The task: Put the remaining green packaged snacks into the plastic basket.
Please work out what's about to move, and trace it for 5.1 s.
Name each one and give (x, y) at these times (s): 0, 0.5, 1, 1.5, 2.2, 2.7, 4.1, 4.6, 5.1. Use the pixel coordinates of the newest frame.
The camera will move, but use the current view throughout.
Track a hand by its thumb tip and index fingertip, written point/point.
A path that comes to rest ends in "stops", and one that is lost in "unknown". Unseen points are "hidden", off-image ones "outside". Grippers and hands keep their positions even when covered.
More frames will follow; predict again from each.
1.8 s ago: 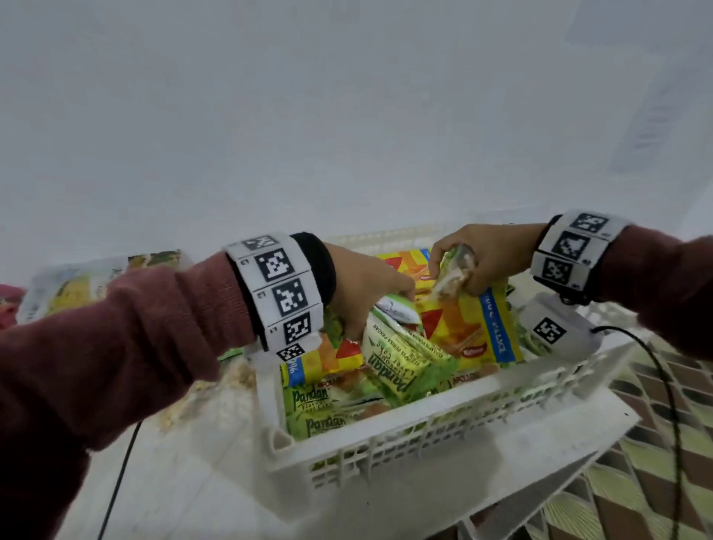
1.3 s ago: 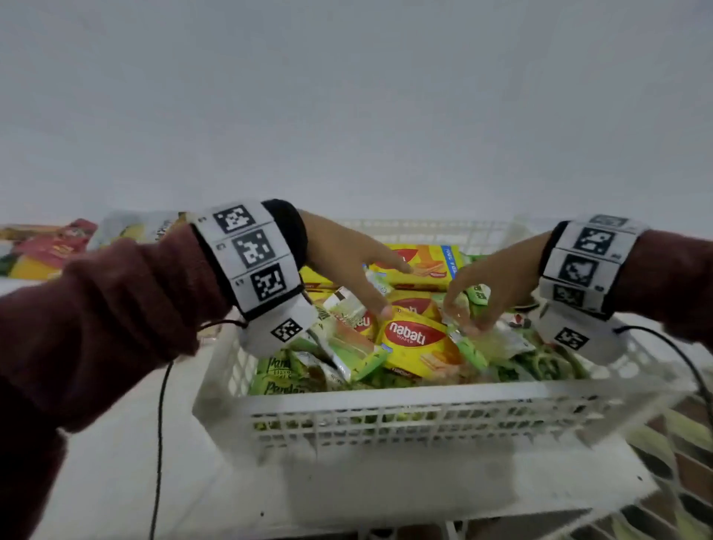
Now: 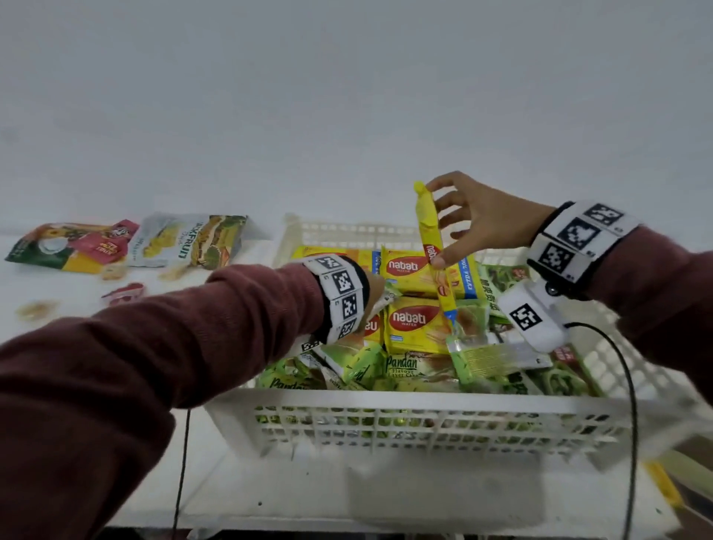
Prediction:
yellow Nabati wafer pack: (435, 252) (381, 290) (390, 318) (407, 323) stops
green Pandan cake packet: (373, 306) (329, 221) (313, 225) (384, 214) (477, 245) (412, 246) (371, 261) (408, 305) (410, 304)
green Pandan cake packet: (496, 360) (496, 360) (496, 360) (496, 360) (496, 360) (477, 367) (416, 372) (401, 373) (395, 371)
left hand: (369, 327)/(368, 295) (328, 211)/(321, 210) (326, 240)/(313, 202) (390, 219)/(379, 208) (470, 245)/(483, 214) (416, 235)/(424, 226) (365, 248)/(395, 246) (396, 366)/(396, 325) (380, 362)/(397, 318)
right hand: (426, 269)/(420, 195) (385, 321)/(358, 255) (387, 348)/(361, 281) (483, 268)/(473, 234) (529, 294)/(510, 276) (496, 363)/(454, 338) (424, 355)/(410, 340) (465, 381)/(409, 369) (442, 378)/(434, 381)

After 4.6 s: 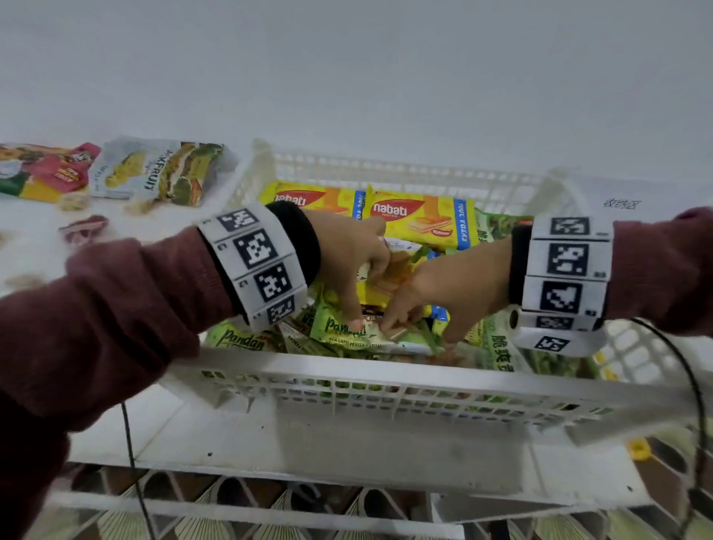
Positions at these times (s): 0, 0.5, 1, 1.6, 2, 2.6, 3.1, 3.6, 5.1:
green Pandan cake packet: (384, 256) (390, 255) (395, 248) (388, 232) (382, 216) (382, 280) (412, 334) stops
green Pandan cake packet: (296, 269) (296, 269) (296, 269) (296, 269) (296, 269) (296, 269) (296, 269) (296, 269) (278, 183)
green Pandan cake packet: (370, 332) (364, 329) (385, 333) (385, 333) (365, 330) (378, 329) hidden hidden hidden
small clear-wrapped cookie: hidden hidden (460, 340) (509, 312) (509, 312) (509, 312) (509, 312) (509, 312) hidden
left hand: (362, 325)/(371, 278) (348, 318)/(373, 271) (371, 265)/(388, 265) (374, 254)/(423, 219) (368, 235)/(412, 178) (385, 251)/(424, 235) (408, 330)/(444, 334) (339, 246)/(349, 223) (261, 169)/(272, 171)
right hand: (440, 346)/(381, 327) (416, 340)/(407, 341) (473, 358)/(448, 340) (508, 307)/(490, 274) (399, 333)/(382, 324) (440, 351)/(414, 365) (482, 263)/(449, 249) (480, 283)/(468, 265) (258, 308)/(283, 313)

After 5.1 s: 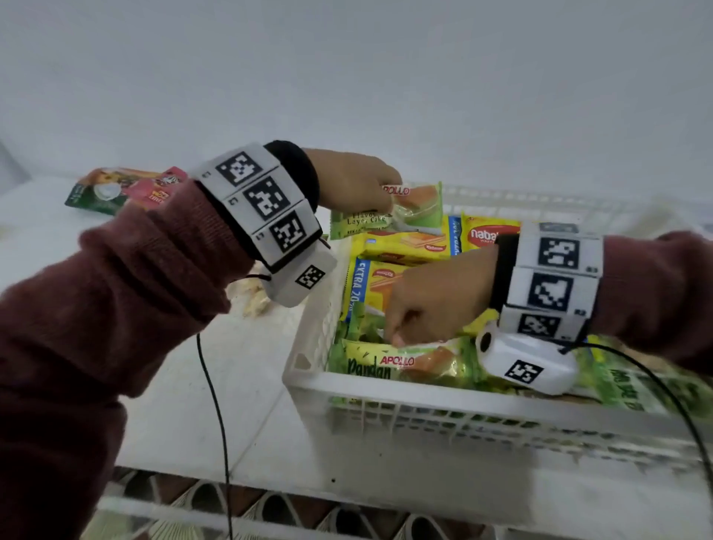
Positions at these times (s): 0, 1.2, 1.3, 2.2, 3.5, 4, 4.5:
green Pandan cake packet: (388, 212) (393, 220) (389, 219) (393, 223) hidden (390, 355) (390, 355)
green Pandan cake packet: (373, 325) (378, 326) (372, 326) (391, 317) (528, 274) (509, 282) (415, 283)
left hand: (389, 200)/(391, 201) (394, 207)/(402, 192) (391, 206)/(401, 191) (391, 216)/(397, 195) unknown
right hand: (385, 335)/(409, 342) (387, 319)/(377, 302) (374, 331)/(355, 304) (400, 319)/(411, 292) (531, 281)/(489, 219) (501, 271)/(506, 257) (432, 258)/(428, 249)

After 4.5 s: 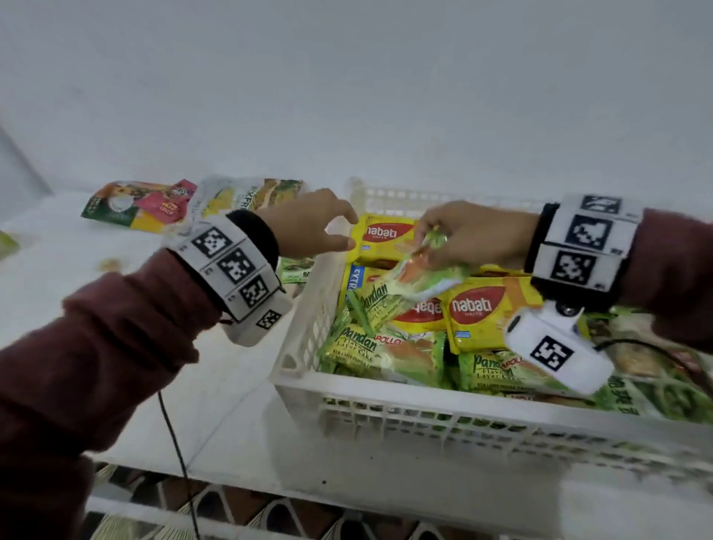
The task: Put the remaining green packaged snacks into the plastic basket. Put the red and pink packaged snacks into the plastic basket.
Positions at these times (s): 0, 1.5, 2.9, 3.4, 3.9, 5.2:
yellow Nabati wafer pack: (490, 312) (502, 310) (523, 314) (523, 314) hidden hidden
green Pandan cake packet: (403, 287) (421, 343) (405, 338) (405, 338) hidden hidden
small clear-wrapped cookie: hidden hidden (602, 326) (334, 179) hidden hidden
red and pink cone-shaped pouch: hidden (186, 258) (186, 258) (186, 258) (186, 258) (195, 194)
white and green sachet: hidden hidden hidden hidden (64, 358) (95, 242)
left hand: (355, 246)/(355, 225) (446, 336)/(444, 310) (546, 271)/(545, 228) (290, 209)/(296, 185) (71, 318)/(73, 295) (114, 252)/(119, 234)
right hand: (421, 263)/(417, 254) (521, 332)/(485, 280) (616, 342)/(640, 332) (318, 180)/(303, 171) (207, 253)/(212, 236) (199, 214)/(202, 211)

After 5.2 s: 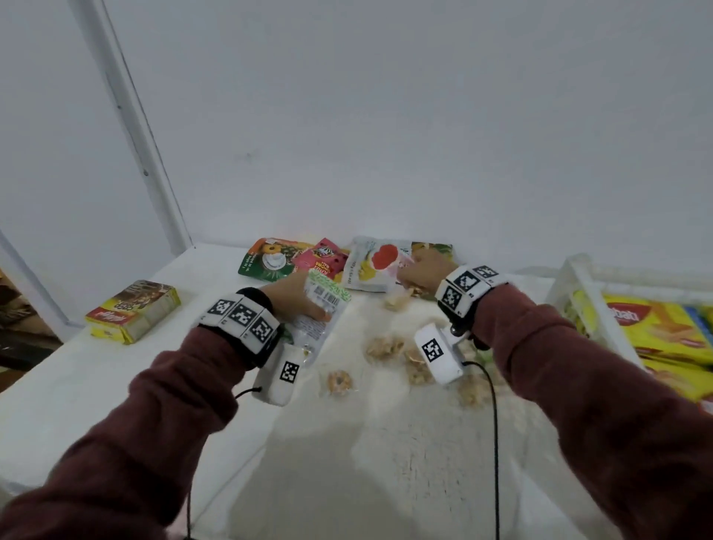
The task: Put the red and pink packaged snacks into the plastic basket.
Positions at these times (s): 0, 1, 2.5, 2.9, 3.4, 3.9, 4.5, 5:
green vegetable snack pouch: (488, 345) (488, 345) (470, 319) (331, 273) (202, 315) (220, 309) (563, 360) outside
red and pink cone-shaped pouch: (389, 261) (473, 324) (456, 291) (328, 240) (219, 286) (239, 279) (609, 289) outside
white and green sachet: (319, 312) (339, 278) (250, 266) (148, 270) (134, 309) (138, 292) (450, 286) outside
flat pink snack packet: (321, 258) (325, 243) (234, 234) (146, 241) (143, 294) (160, 268) (476, 225) outside
small yellow Kellogg's cereal box: (134, 311) (134, 311) (134, 311) (123, 319) (109, 331) (135, 254) (418, 226) outside
left hand: (325, 321)/(327, 302) (339, 260)/(326, 250) (238, 249)/(222, 232) (144, 248)/(141, 264) (142, 292)/(139, 305) (157, 270)/(151, 288) (464, 240)/(458, 271) outside
right hand: (401, 282)/(409, 281) (470, 326)/(482, 323) (462, 295)/(472, 276) (326, 243)/(339, 235) (215, 287)/(233, 283) (232, 280)/(246, 267) (615, 297)/(630, 254) outside

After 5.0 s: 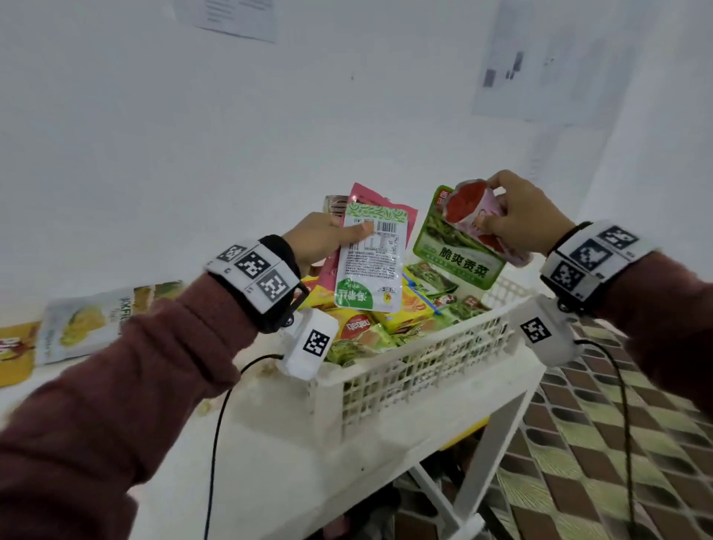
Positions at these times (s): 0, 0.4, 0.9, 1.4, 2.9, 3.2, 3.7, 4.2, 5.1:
green vegetable snack pouch: (457, 247) (460, 239) (427, 270) (431, 275) hidden hidden hidden hidden hidden
red and pink cone-shaped pouch: (479, 215) (463, 201) (445, 242) (445, 236) (463, 287) stops
white and green sachet: (372, 257) (393, 235) (384, 266) (381, 272) (391, 264) (386, 271) (393, 280) (372, 229) (441, 221)
flat pink snack packet: (370, 220) (391, 208) (379, 244) (377, 255) (390, 237) (383, 237) (407, 253) (416, 236) hidden
small yellow Kellogg's cereal box: (334, 217) (364, 208) (362, 238) (366, 251) (422, 261) (429, 267) (450, 259) stops
left hand: (372, 224)/(359, 247) (396, 210)/(383, 223) (386, 246)/(379, 260) (379, 256)/(383, 266) (386, 244)/(397, 251) (385, 252)/(389, 257) (392, 257)/(386, 260) (376, 214)/(368, 217) (445, 211)/(444, 193)
right hand: (480, 217)/(481, 195) (457, 209)/(464, 189) (436, 245)/(442, 247) (426, 248)/(428, 243) (420, 253)/(418, 237) (421, 248)/(423, 244) (414, 248)/(416, 244) (432, 233)/(441, 229) (460, 231)/(443, 242)

